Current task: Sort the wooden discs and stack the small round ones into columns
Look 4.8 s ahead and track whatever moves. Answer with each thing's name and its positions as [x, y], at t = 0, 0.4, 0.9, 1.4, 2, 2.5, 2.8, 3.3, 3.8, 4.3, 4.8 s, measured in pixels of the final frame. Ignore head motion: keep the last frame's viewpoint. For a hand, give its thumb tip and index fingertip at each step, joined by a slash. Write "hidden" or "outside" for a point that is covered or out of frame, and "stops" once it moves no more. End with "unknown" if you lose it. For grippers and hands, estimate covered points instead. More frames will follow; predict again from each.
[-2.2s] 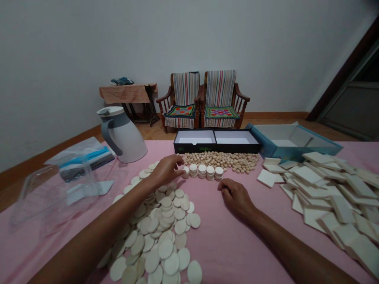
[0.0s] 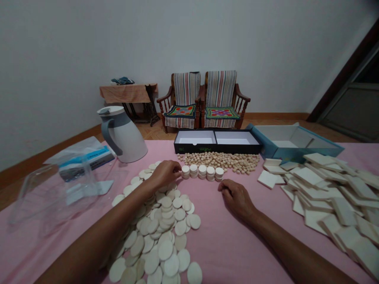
left hand: [181, 173]/[181, 173] [175, 183]/[177, 182] [161, 166]/[163, 162] [163, 170]/[163, 166] [169, 180]/[169, 182] [173, 188]/[176, 187] [149, 170]/[152, 172] [155, 175]/[158, 177] [177, 186]/[179, 185] [199, 203]/[201, 205] [183, 190]/[187, 191]
right hand: [227, 191]/[221, 192] [227, 191]/[221, 192] [227, 191]/[221, 191] [227, 191]/[221, 192] [227, 191]/[221, 192] [227, 191]/[220, 191] [199, 198]/[190, 197] [158, 195]/[160, 188] [182, 204]/[180, 195] [210, 213]/[204, 207] [220, 201]/[214, 201]

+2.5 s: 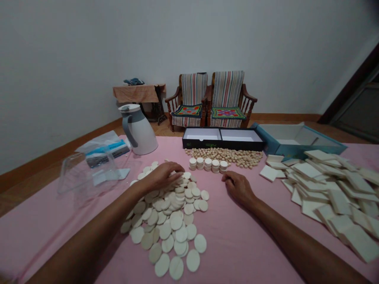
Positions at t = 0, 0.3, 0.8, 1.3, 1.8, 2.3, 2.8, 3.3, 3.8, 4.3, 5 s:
small round wooden disc: hidden hidden hidden hidden [207, 184] [210, 182] [209, 183] [193, 177] stops
left hand: [182, 175]/[184, 174] [161, 160]/[162, 163] [166, 166]/[167, 168] [185, 175]/[186, 175] [204, 188]/[205, 191] [190, 177]/[193, 179] [185, 183]/[186, 185] [180, 176]/[185, 171] [185, 170]/[187, 156] [187, 171]/[190, 157] [193, 169]/[194, 156]
right hand: [230, 181]/[224, 181] [204, 184]/[197, 184] [168, 181]/[170, 176] [189, 189]/[187, 182] [214, 197]/[208, 193] [223, 188]/[217, 188] [212, 185]/[207, 184] [198, 176]/[194, 170] [223, 170]/[219, 170] [223, 171]/[218, 171] [222, 174]/[217, 173]

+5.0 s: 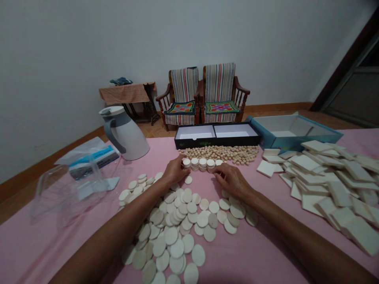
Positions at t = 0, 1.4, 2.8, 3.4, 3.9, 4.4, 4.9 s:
small round wooden disc: hidden hidden [180, 188] [180, 189] [185, 178] stops
left hand: [188, 171]/[188, 157] [178, 193]/[181, 190] [172, 192]/[177, 190] stops
right hand: [218, 175]/[213, 175] [199, 200]/[194, 195] [187, 186]/[182, 188] [183, 193]/[180, 187] [189, 181]/[186, 176] [193, 181]/[187, 177] [187, 181]/[185, 176]

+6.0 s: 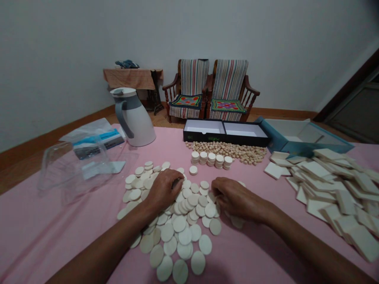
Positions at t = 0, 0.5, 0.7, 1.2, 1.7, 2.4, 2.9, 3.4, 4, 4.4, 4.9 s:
small round wooden disc: hidden [206, 178] [207, 179] [193, 168] [193, 168] hidden hidden hidden hidden hidden hidden
small round wooden disc: hidden hidden hidden hidden [202, 184] [193, 167] [193, 167] [193, 167] hidden hidden hidden
small round wooden disc: hidden hidden hidden hidden hidden hidden [194, 187] [195, 179] [192, 166] stops
right hand: [221, 197]/[217, 198] [213, 182]/[207, 176] [212, 182]/[204, 177] [196, 170]/[189, 168] [208, 189]/[201, 184] [194, 171]/[194, 166] [203, 192]/[193, 186] [198, 184]/[194, 179] [197, 169]/[197, 166] [210, 194]/[202, 187] [206, 190]/[201, 184]

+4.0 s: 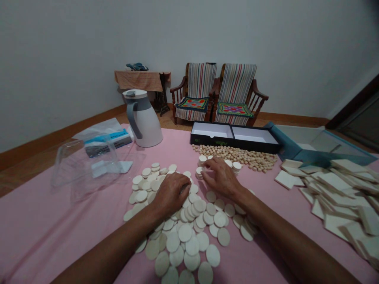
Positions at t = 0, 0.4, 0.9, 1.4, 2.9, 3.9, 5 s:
small round wooden disc: hidden [210, 196] [209, 191] [206, 185] [201, 169] [200, 169] hidden
small round wooden disc: hidden hidden hidden hidden hidden [215, 191] [201, 169]
left hand: [189, 188]/[192, 186] [188, 187]/[192, 186] [189, 184]/[193, 181] [193, 176]/[200, 162] [191, 180]/[199, 165] [189, 177]/[195, 168] [189, 176]/[195, 160]
right hand: [205, 173]/[205, 170] [217, 201]/[209, 193] [213, 195]/[208, 189] [211, 189]/[209, 186] [208, 176]/[202, 170] [218, 196]/[214, 194] [216, 175]/[209, 170]

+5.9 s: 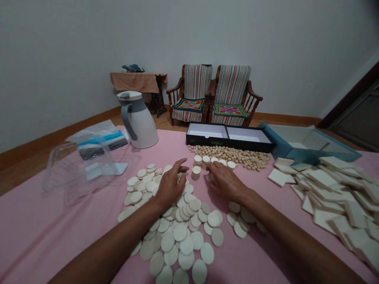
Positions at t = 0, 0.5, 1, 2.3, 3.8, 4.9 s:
small round wooden disc: hidden hidden [205, 202] [206, 176] hidden hidden
small round wooden disc: hidden hidden hidden [215, 217] [205, 176] [205, 175]
left hand: [184, 176]/[188, 160] [184, 176]/[188, 162] [184, 176]/[189, 163] [184, 177]/[189, 165] stops
right hand: [212, 181]/[207, 174] [216, 188]/[208, 186] [210, 207]/[204, 199] [225, 223]/[214, 210] [209, 179]/[202, 173] [226, 189]/[219, 186]

